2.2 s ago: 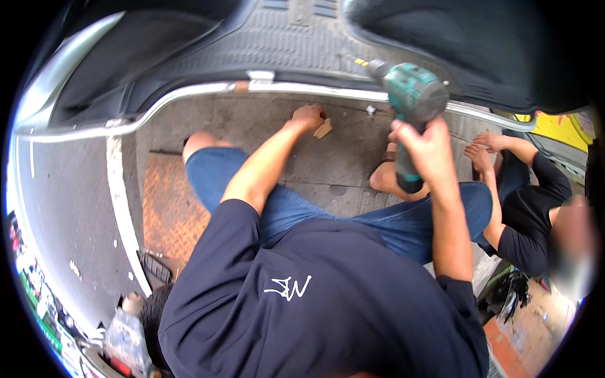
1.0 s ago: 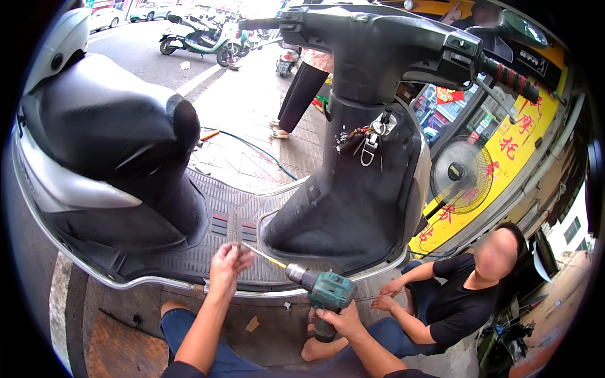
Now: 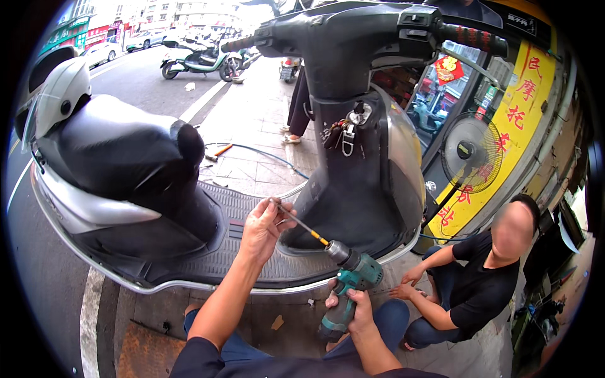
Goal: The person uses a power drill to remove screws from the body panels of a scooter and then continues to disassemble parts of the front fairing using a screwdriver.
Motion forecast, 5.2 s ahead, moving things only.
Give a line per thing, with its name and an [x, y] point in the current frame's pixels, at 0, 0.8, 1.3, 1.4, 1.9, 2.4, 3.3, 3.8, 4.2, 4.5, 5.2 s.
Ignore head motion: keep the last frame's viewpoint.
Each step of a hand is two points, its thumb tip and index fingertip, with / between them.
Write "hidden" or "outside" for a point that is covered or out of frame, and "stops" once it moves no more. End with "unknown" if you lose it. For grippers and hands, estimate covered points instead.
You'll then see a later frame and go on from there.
teal cordless drill: [357, 272] [291, 236] [237, 228] [240, 221] [256, 191] [240, 159] [238, 135] [241, 140] [236, 142] [162, 184] [204, 241]
small metal screw: [275, 200] [343, 57] [344, 138] [341, 145] [304, 144] [277, 139] [283, 142] hidden hidden hidden hidden
left hand: [270, 204]/[278, 201] [311, 299]/[271, 230] [252, 251]/[258, 213] [255, 243]/[262, 210] [264, 216]/[269, 185] [243, 183]/[261, 156] [249, 155]/[258, 138] [251, 162]/[265, 150] [237, 151]/[259, 150] [158, 185]/[181, 190] [209, 242]/[208, 245]
right hand: [351, 291]/[339, 277] [268, 283]/[299, 223] [387, 158]/[413, 116] [380, 156]/[412, 114] [393, 159]/[418, 117] [391, 155]/[417, 115] [390, 158]/[415, 114] [391, 158]/[414, 114] [384, 160]/[405, 113] [376, 146]/[396, 108] [368, 240]/[372, 229]

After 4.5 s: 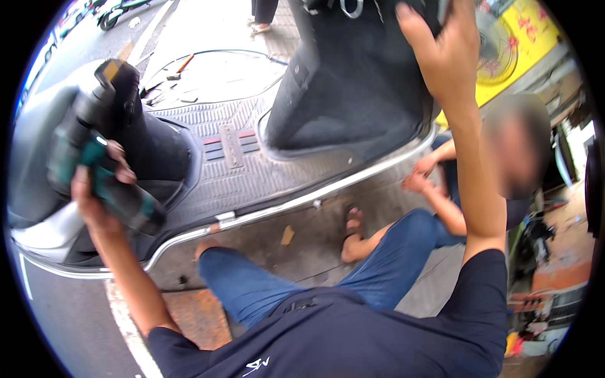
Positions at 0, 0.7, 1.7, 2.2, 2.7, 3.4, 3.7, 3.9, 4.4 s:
teal cordless drill: [87, 156] [177, 180] [175, 183] [168, 193] [308, 140] [299, 191] [304, 212] [308, 209] [309, 197]
left hand: [82, 163]/[114, 147] [183, 180]/[184, 182] [183, 182]/[183, 184] [175, 187]/[171, 184] [268, 170]/[248, 132] [222, 142]/[203, 125] [258, 143]/[247, 123] [264, 146]/[253, 129] [211, 200]/[199, 182]
right hand: [410, 6]/outside [397, 145]/[403, 130] [330, 189]/[317, 159] [298, 221]/[279, 193] [310, 160]/[314, 143] [321, 193]/[310, 176] [331, 212]/[317, 194] [334, 213]/[318, 191] [331, 203]/[313, 178]

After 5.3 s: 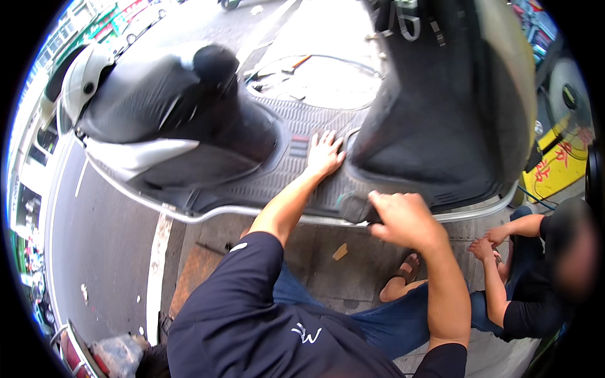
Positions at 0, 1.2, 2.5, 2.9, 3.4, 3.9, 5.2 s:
teal cordless drill: [359, 208] [363, 199] [366, 185] [366, 186] [359, 176] [360, 180] [357, 185]
right hand: [376, 227]/[378, 202] [380, 219]/[378, 201] [381, 209]/[381, 187] [380, 210]/[381, 188] [372, 201]/[372, 183] [371, 205]/[373, 186] [382, 213]/[384, 195]

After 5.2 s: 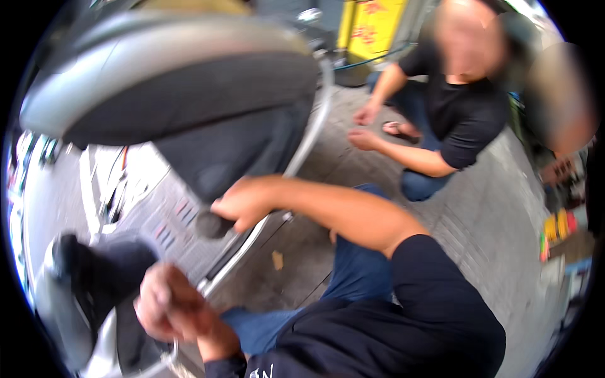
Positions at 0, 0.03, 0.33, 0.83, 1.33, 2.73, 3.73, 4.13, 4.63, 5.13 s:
teal cordless drill: [214, 224] [219, 222] [222, 222] [228, 238] [218, 242] [224, 207] [235, 208] [209, 217] [221, 210] [213, 213]
left hand: [189, 277]/[157, 263] [197, 298]/[180, 282] [173, 262]/[174, 256] [183, 274]/[179, 269] [185, 277]/[180, 272] [133, 230]/[136, 224] [188, 275]/[182, 271] [183, 260]/[168, 250] [184, 237]/[173, 227] [186, 238]/[176, 227]
right hand: [251, 222]/[240, 207] [250, 224]/[240, 210] [247, 229]/[236, 210] [255, 238]/[241, 222] [246, 235]/[235, 224] [244, 215]/[231, 189] [254, 222]/[236, 189] [236, 224]/[223, 202] [238, 221]/[225, 197] [232, 219]/[214, 199]

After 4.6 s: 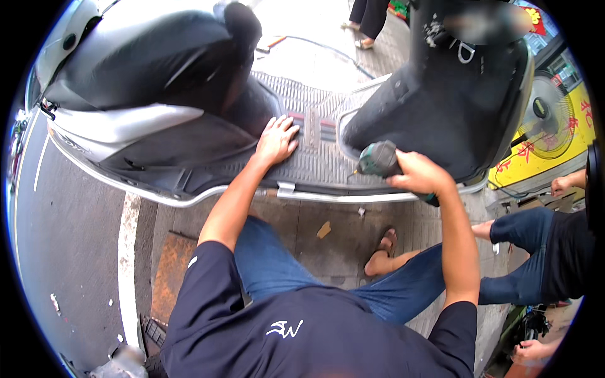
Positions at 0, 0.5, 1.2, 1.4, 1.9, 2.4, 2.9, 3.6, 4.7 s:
teal cordless drill: [382, 161] [374, 156] [367, 165] [388, 181] [394, 194] [410, 199] [402, 224] [374, 188] [381, 174]
left hand: [296, 140]/[296, 124] [300, 142]/[300, 127] [254, 131]/[265, 126] [310, 146]/[321, 150] outside [275, 137]/[272, 126] [277, 154]/[274, 147] [378, 194]/[371, 180] [391, 174]/[376, 161]
right hand: [390, 179]/[391, 157] [387, 174]/[384, 150] [379, 186]/[381, 157] [390, 201]/[397, 175] [388, 203]/[386, 194] [403, 208]/[400, 208] [393, 229]/[388, 221] [373, 213]/[370, 201] [492, 159]/[485, 165]

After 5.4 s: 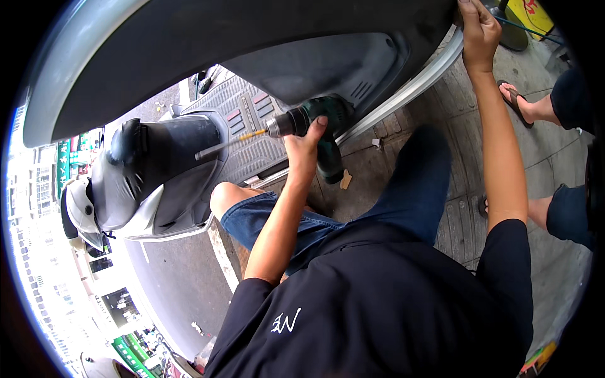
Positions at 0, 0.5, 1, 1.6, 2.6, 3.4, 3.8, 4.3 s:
teal cordless drill: [319, 121] [319, 120] [317, 131] [315, 117] [289, 131] [310, 181] [189, 194] [171, 173]
left hand: [322, 117]/[312, 110] [322, 118]/[310, 108] [326, 129]/[313, 115] [317, 110]/[308, 102] [299, 131]/[284, 117] [325, 189]/[308, 165] [202, 189]/[179, 178] [152, 193]/[158, 161]
right hand: outside/[461, 12] outside/[458, 1] outside outside [474, 2]/outside [485, 14]/[485, 3] outside [471, 1]/outside

